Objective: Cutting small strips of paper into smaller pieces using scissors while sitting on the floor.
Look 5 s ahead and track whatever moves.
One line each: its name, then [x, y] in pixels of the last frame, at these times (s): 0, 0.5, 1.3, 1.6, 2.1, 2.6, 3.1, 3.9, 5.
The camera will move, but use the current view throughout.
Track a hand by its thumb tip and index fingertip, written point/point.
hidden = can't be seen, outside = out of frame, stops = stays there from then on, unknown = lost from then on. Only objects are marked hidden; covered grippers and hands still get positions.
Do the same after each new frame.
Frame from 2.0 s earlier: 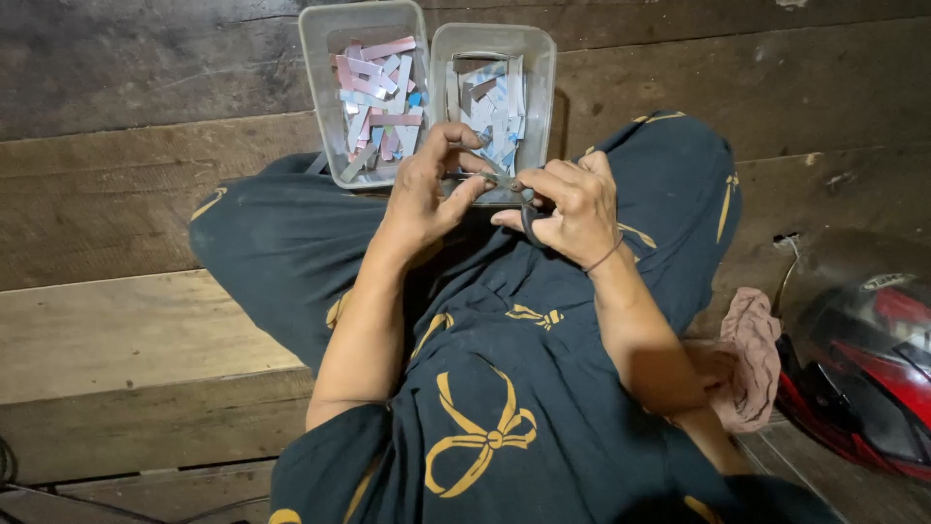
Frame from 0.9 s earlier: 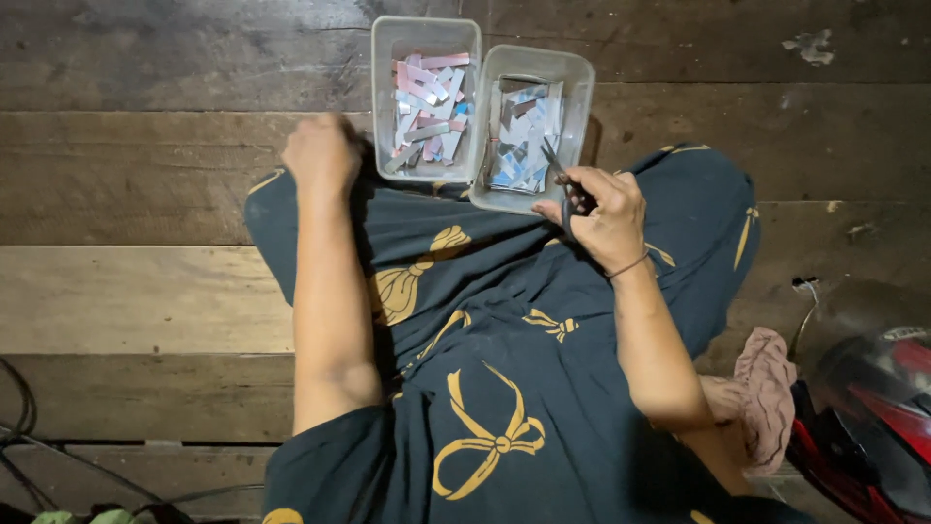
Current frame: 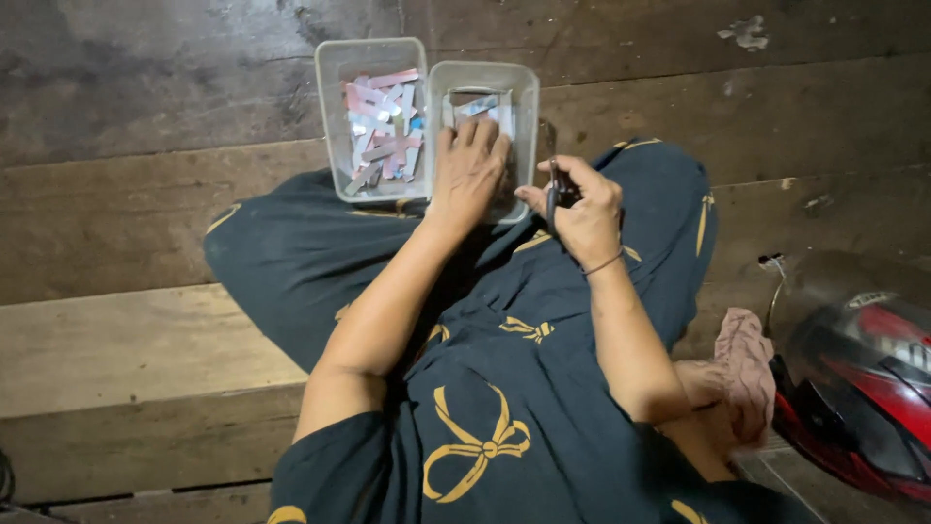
black-handled scissors: [554, 189] [551, 186] [544, 188] [524, 202] [525, 201] [516, 212] [518, 211] [522, 211] [513, 212]
small grey paper strip: hidden hidden hidden [492, 187] [489, 186] [494, 189] [494, 187] [483, 195] [469, 191]
left hand: [500, 161]/[500, 146] [471, 159]/[478, 156] [457, 171]/[474, 139] [485, 188]/[470, 145] [490, 194]/[486, 179] [492, 194]/[494, 185] [494, 194]/[496, 187] [485, 194]/[484, 157] [478, 199]/[466, 171]
right hand: [520, 187]/[542, 166] [518, 187]/[538, 168] [514, 195]/[530, 177] [493, 212]/[504, 189] [495, 213]/[514, 190] [488, 222]/[513, 196] [491, 221]/[514, 199] [492, 224]/[515, 201] [491, 234]/[509, 211]

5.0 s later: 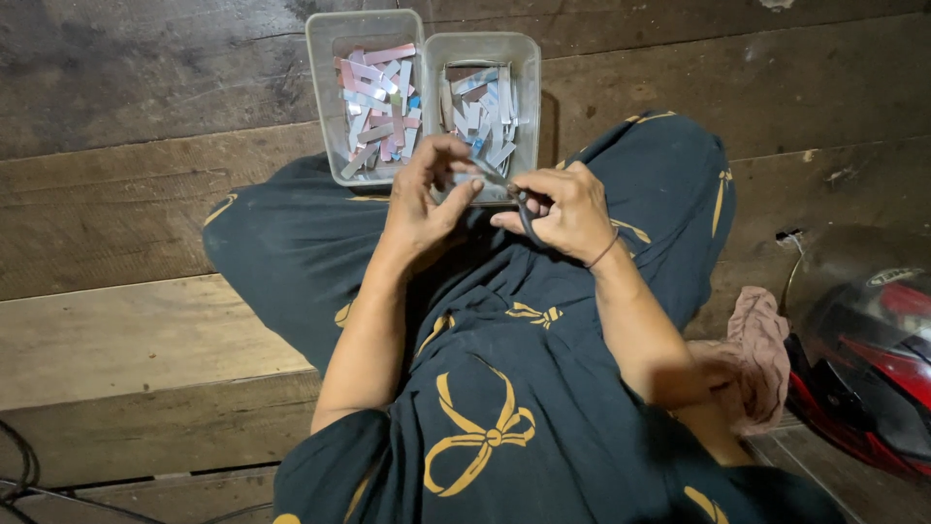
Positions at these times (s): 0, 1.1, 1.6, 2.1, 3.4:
black-handled scissors: [516, 195] [512, 197] [515, 195] [515, 204] [541, 169]
left hand: [480, 183]/[467, 154] [480, 184]/[466, 151] [487, 182]/[466, 158] [488, 195]/[473, 157] [361, 132]/[360, 114]
right hand: [494, 219]/[512, 194] [487, 214]/[511, 187] [490, 210]/[511, 187] [490, 220]/[513, 192] [516, 180]/[535, 161]

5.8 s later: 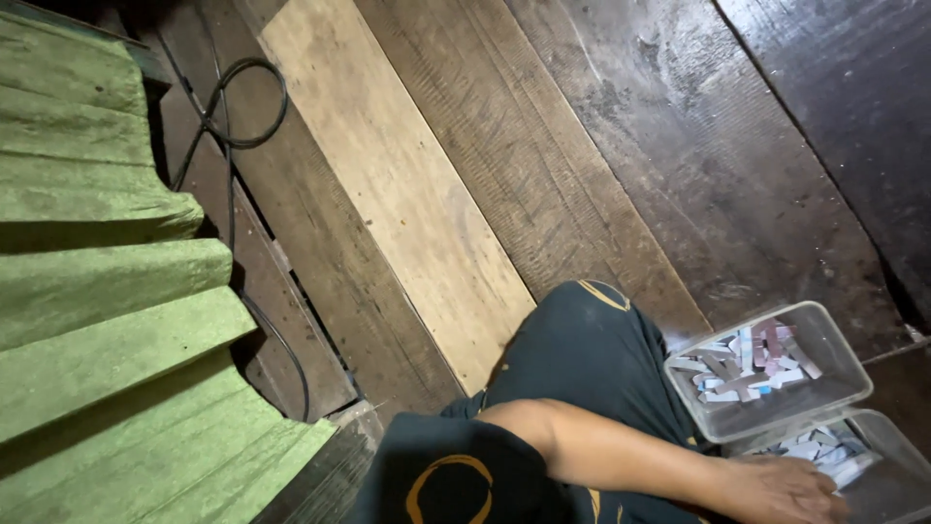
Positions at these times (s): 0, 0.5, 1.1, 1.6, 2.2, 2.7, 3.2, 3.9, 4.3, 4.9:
small grey paper strip: hidden hidden hidden hidden outside [857, 516] outside [714, 179] [752, 220] outside
left hand: outside outside [790, 475]/[842, 501] [816, 508]/[858, 520] outside [836, 523]/[870, 515] outside [713, 127]/[642, 93] [756, 191]/[744, 173] outside/[850, 519]

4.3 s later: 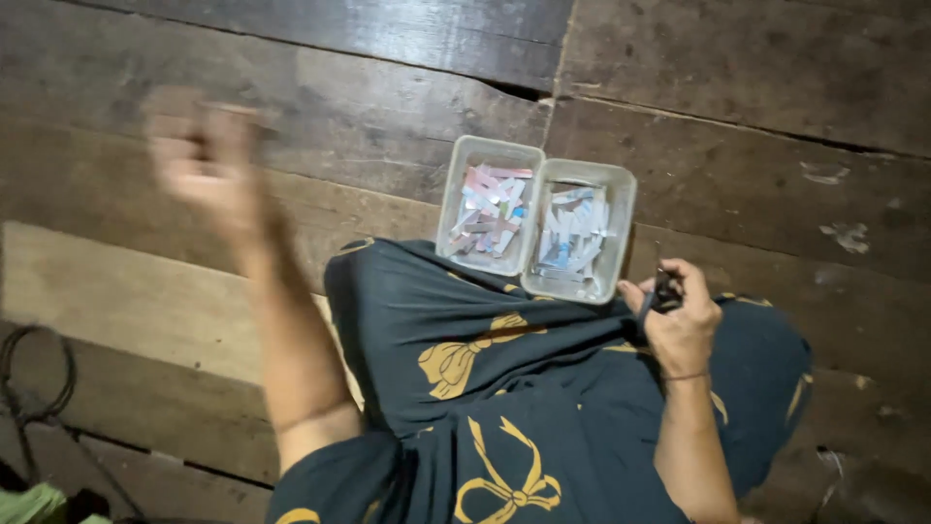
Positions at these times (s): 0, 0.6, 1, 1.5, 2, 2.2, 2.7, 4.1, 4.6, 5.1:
black-handled scissors: [656, 293] [624, 294] [611, 292] [610, 289] [610, 288] [609, 289] [625, 292] [607, 288] stops
small grey paper strip: [262, 128] [595, 260] [592, 265] [592, 268] [591, 267] [584, 260] [592, 278] [584, 265] stops
left hand: [235, 112]/[198, 110] [588, 265]/[586, 236] [591, 266]/[584, 241] [590, 269]/[578, 247] [589, 267]/[573, 249] [582, 262]/[571, 244] [590, 272]/[585, 260] [582, 261]/[578, 230] [581, 267]/[573, 239] [582, 267]/[570, 245]
right hand: [626, 285]/[663, 264] [596, 292]/[627, 272] [586, 296]/[615, 277] [588, 293]/[613, 279] [584, 292]/[612, 281] [581, 304]/[609, 281] [589, 290]/[609, 276] [580, 290]/[610, 269] [574, 296]/[608, 270] [574, 297]/[607, 275]

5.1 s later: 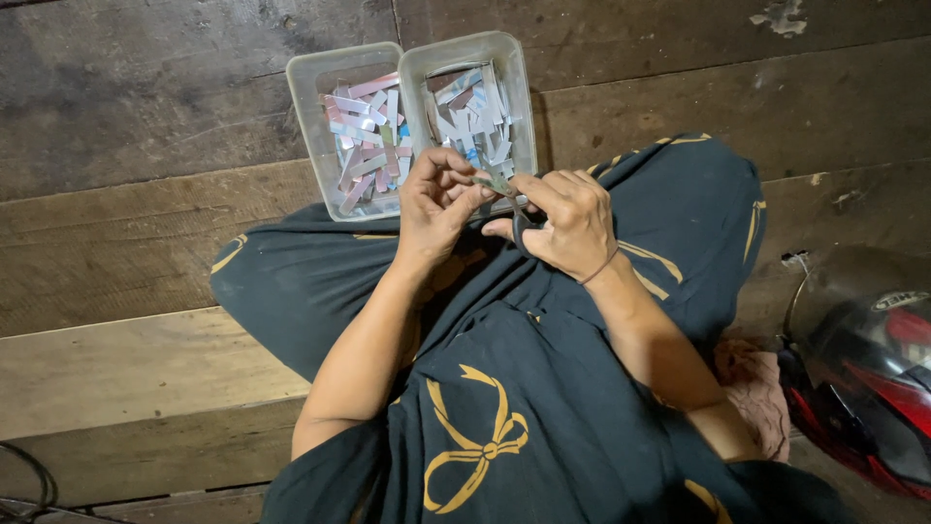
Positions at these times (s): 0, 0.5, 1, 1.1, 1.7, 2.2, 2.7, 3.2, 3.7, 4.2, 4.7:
small grey paper strip: [487, 183] [478, 177] [481, 190] [481, 191] [469, 184] [481, 179] [488, 184] [489, 184] [491, 186] [482, 185] [475, 191]
left hand: [485, 184]/[463, 163] [486, 183]/[458, 155] [492, 192]/[469, 164] [493, 192]/[469, 167] [494, 192]/[463, 161] [468, 177]/[446, 162] [488, 184]/[469, 144] [497, 192]/[475, 153] [497, 192]/[471, 158] [489, 187]/[468, 156] [487, 193]/[472, 163]
right hand: [484, 224]/[511, 186] [492, 221]/[519, 184] [492, 233]/[518, 191] [492, 234]/[517, 192] [496, 233]/[518, 200] [494, 229]/[507, 205] [491, 223]/[517, 187] stops

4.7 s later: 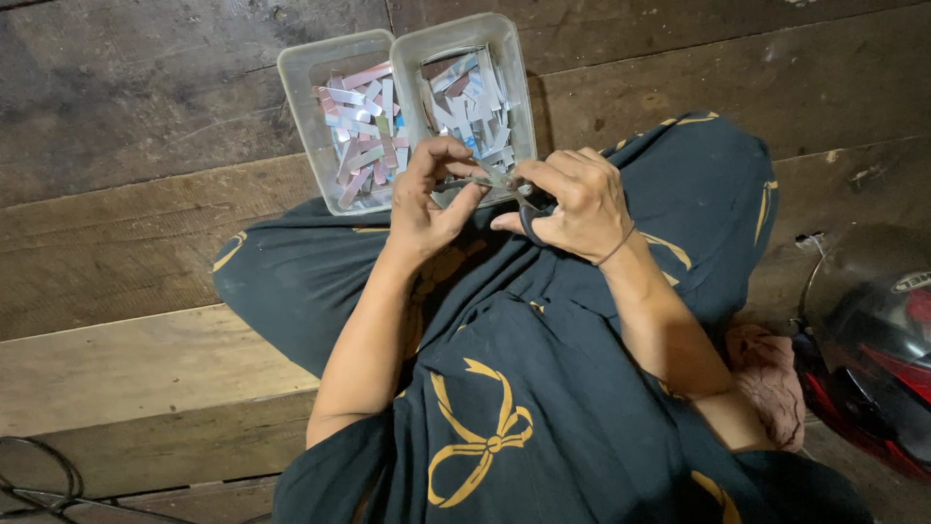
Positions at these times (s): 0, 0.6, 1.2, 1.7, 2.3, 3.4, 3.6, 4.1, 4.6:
black-handled scissors: [518, 195] [518, 194] [571, 165] [586, 174] [559, 191] [523, 222] [521, 221] [519, 215] [533, 197]
left hand: [483, 183]/[466, 153] [484, 185]/[463, 156] [412, 151]/[412, 148] [483, 140]/[490, 140] [494, 198]/[494, 173] [499, 211]/[503, 205] [498, 211]/[502, 207] [500, 208]/[500, 209] [495, 212]/[488, 188]
right hand: [490, 218]/[515, 175] [489, 218]/[518, 182] [534, 185]/[565, 153] [550, 205]/[583, 155] [538, 218]/[558, 180] [503, 253]/[525, 210] [501, 253]/[523, 210] [498, 248]/[519, 209] [509, 238]/[529, 199]

